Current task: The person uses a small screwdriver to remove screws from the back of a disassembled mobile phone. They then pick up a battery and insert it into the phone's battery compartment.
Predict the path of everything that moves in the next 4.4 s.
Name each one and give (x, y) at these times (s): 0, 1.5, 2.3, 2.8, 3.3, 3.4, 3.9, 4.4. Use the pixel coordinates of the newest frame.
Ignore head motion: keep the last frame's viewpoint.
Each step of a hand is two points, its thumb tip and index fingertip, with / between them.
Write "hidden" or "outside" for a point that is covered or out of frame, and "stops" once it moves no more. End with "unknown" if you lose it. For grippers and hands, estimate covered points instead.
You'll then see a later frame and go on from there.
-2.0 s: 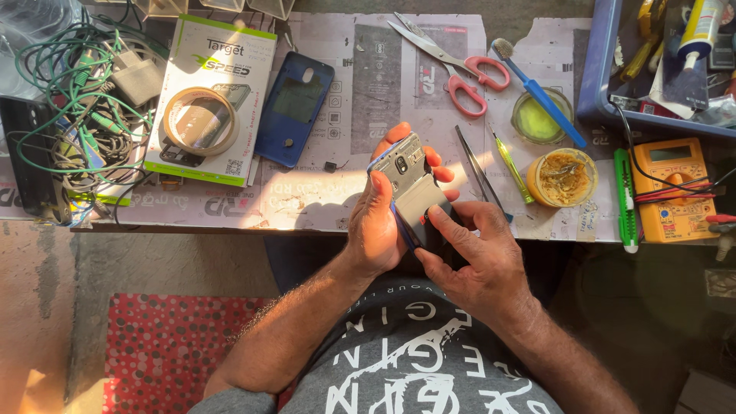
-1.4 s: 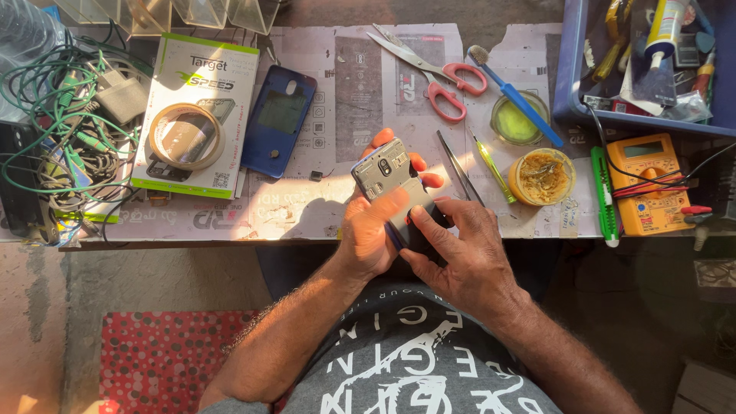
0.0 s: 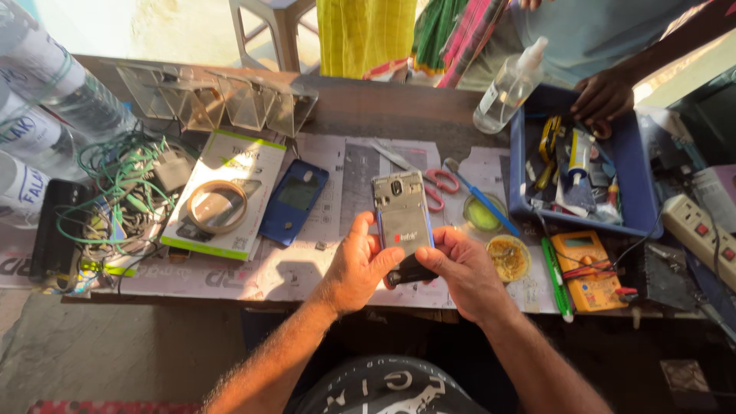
blue smartphone with back cover removed: (404, 224) (386, 246) (400, 212) (395, 212) (394, 230) (396, 233) (396, 257) (417, 255)
black phone battery: (408, 255) (391, 261) hidden hidden (398, 245) (400, 248) (400, 271) (422, 268)
left hand: (398, 250)/(389, 216) (354, 204)/(387, 184) (363, 182)/(409, 163) (361, 181)/(394, 159) (382, 181)/(383, 182) (374, 169)/(382, 196) (426, 183)/(396, 185) (443, 187)/(413, 198)
right hand: (422, 250)/(413, 242) (401, 221)/(428, 181) (355, 258)/(383, 178) (354, 274)/(385, 190) (406, 241)/(409, 212) (407, 242)/(406, 218) (399, 246)/(401, 228) (419, 240)/(418, 221)

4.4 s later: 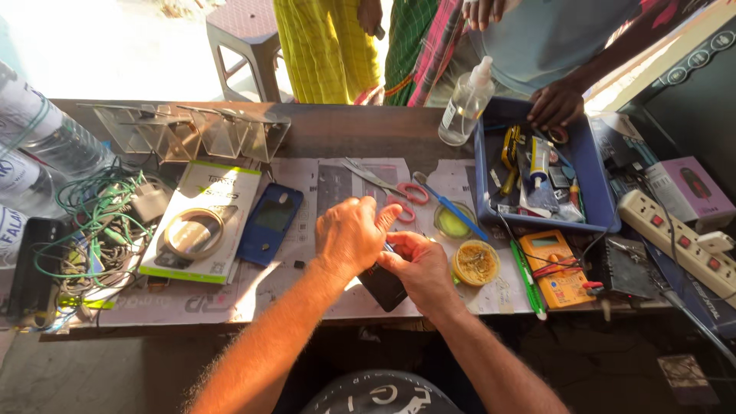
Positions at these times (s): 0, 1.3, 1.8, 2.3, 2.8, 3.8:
blue smartphone with back cover removed: (377, 270) (325, 225) (304, 231) (325, 236) (242, 247) (295, 233)
black phone battery: (383, 283) (327, 241) (311, 243) hidden hidden hidden
left hand: (395, 203)/(369, 216) (292, 207)/(346, 193) (258, 210)/(308, 194) (310, 220)/(308, 225) (275, 254)/(255, 268) (417, 255)/(381, 232)
right hand: (378, 256)/(375, 237) (312, 271)/(336, 207) (323, 297)/(331, 245) (361, 280)/(356, 269) (464, 289)/(464, 280) (558, 246)/(556, 241)

